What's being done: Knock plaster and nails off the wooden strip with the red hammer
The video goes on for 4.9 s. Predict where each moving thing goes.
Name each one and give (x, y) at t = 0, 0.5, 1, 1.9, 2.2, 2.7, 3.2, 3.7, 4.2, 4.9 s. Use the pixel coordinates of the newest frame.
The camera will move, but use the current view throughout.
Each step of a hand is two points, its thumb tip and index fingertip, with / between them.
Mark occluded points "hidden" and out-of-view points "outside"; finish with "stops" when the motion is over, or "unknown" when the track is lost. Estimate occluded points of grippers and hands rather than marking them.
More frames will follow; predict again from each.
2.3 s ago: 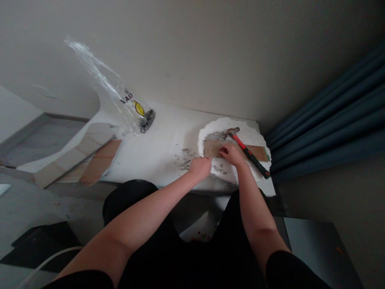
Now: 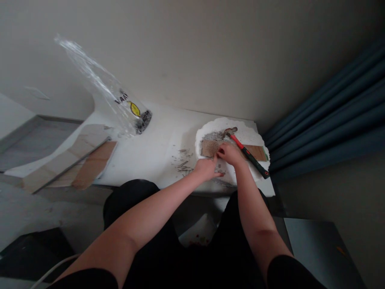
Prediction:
left hand: (223, 175)/(215, 155) (223, 175)/(215, 155) (222, 175)/(215, 155) (222, 175)/(216, 154) (222, 175)/(216, 154) (222, 175)/(216, 155) (222, 174)/(216, 156) (219, 154)/(217, 152) (221, 152)/(219, 148) (221, 151)/(220, 146)
right hand: (219, 153)/(218, 154) (219, 152)/(217, 151) (218, 152)/(218, 152) (219, 152)/(217, 153) (219, 152)/(218, 153) (219, 152)/(218, 153) (219, 153)/(218, 153) (219, 162)/(227, 149) (211, 166)/(222, 152) (210, 165)/(223, 152)

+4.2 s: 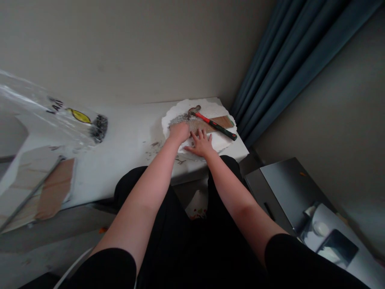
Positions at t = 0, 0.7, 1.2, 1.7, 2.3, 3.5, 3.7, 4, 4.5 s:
left hand: (189, 131)/(187, 129) (190, 130)/(188, 127) (188, 139)/(187, 131) (187, 136)/(186, 131) (186, 136)/(186, 133) (190, 137)/(188, 131) (191, 131)/(194, 131) (172, 129)/(172, 130) (157, 161)/(157, 155)
right hand: (184, 147)/(191, 132) (183, 146)/(192, 132) (190, 134)/(187, 133) (188, 131)/(187, 132) (189, 131)/(187, 130) (192, 125)/(191, 126) (192, 128)/(191, 129) (200, 128)/(200, 125) (218, 133)/(222, 128)

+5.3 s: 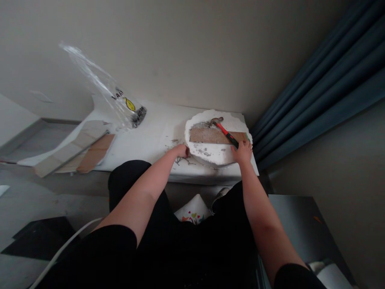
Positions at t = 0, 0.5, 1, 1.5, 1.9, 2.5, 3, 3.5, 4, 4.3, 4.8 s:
small metal nail: hidden hidden (181, 136) (204, 123) (206, 133) (205, 132) (205, 135) (206, 136) (205, 134) stops
left hand: (186, 159)/(188, 157) (185, 159)/(188, 156) (182, 136)/(184, 132) (205, 131)/(206, 128) (207, 138)/(209, 136) (204, 137)/(207, 135) stops
right hand: (233, 147)/(238, 143) (232, 146)/(238, 142) (225, 144)/(227, 138) (231, 146)/(232, 141) (230, 146)/(233, 143) (227, 146)/(232, 146) stops

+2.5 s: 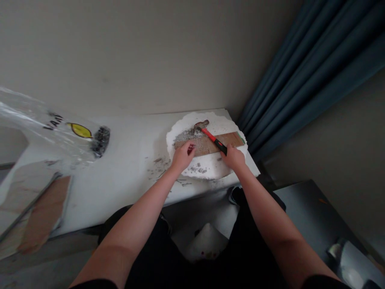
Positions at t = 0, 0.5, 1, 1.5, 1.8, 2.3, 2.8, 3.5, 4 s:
red and black claw hammer: (217, 142) (216, 142) (216, 142) (216, 141) (216, 141) (216, 141) (217, 141) (216, 158) hidden
right hand: (222, 152)/(227, 150) (222, 153)/(227, 150) (222, 153)/(227, 151) (222, 153)/(227, 150) (222, 152)/(227, 150) (221, 153)/(227, 150) (222, 152)/(227, 149) (221, 184)/(221, 165) unknown

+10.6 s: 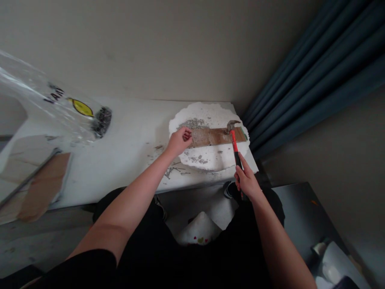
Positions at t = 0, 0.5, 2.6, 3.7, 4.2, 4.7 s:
red and black claw hammer: (236, 150) (236, 150) hidden hidden hidden (214, 159)
small metal nail: (190, 131) (196, 137) stops

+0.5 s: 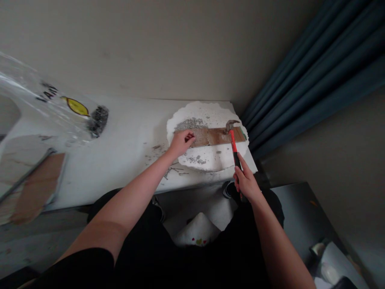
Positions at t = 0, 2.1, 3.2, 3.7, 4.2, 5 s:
red and black claw hammer: (235, 150) hidden hidden hidden (213, 159) (213, 160)
left hand: (195, 139)/(194, 137) (196, 142)/(194, 133) (195, 143)/(193, 133) (195, 143)/(194, 133) (195, 144)/(193, 132) (191, 143)/(191, 130)

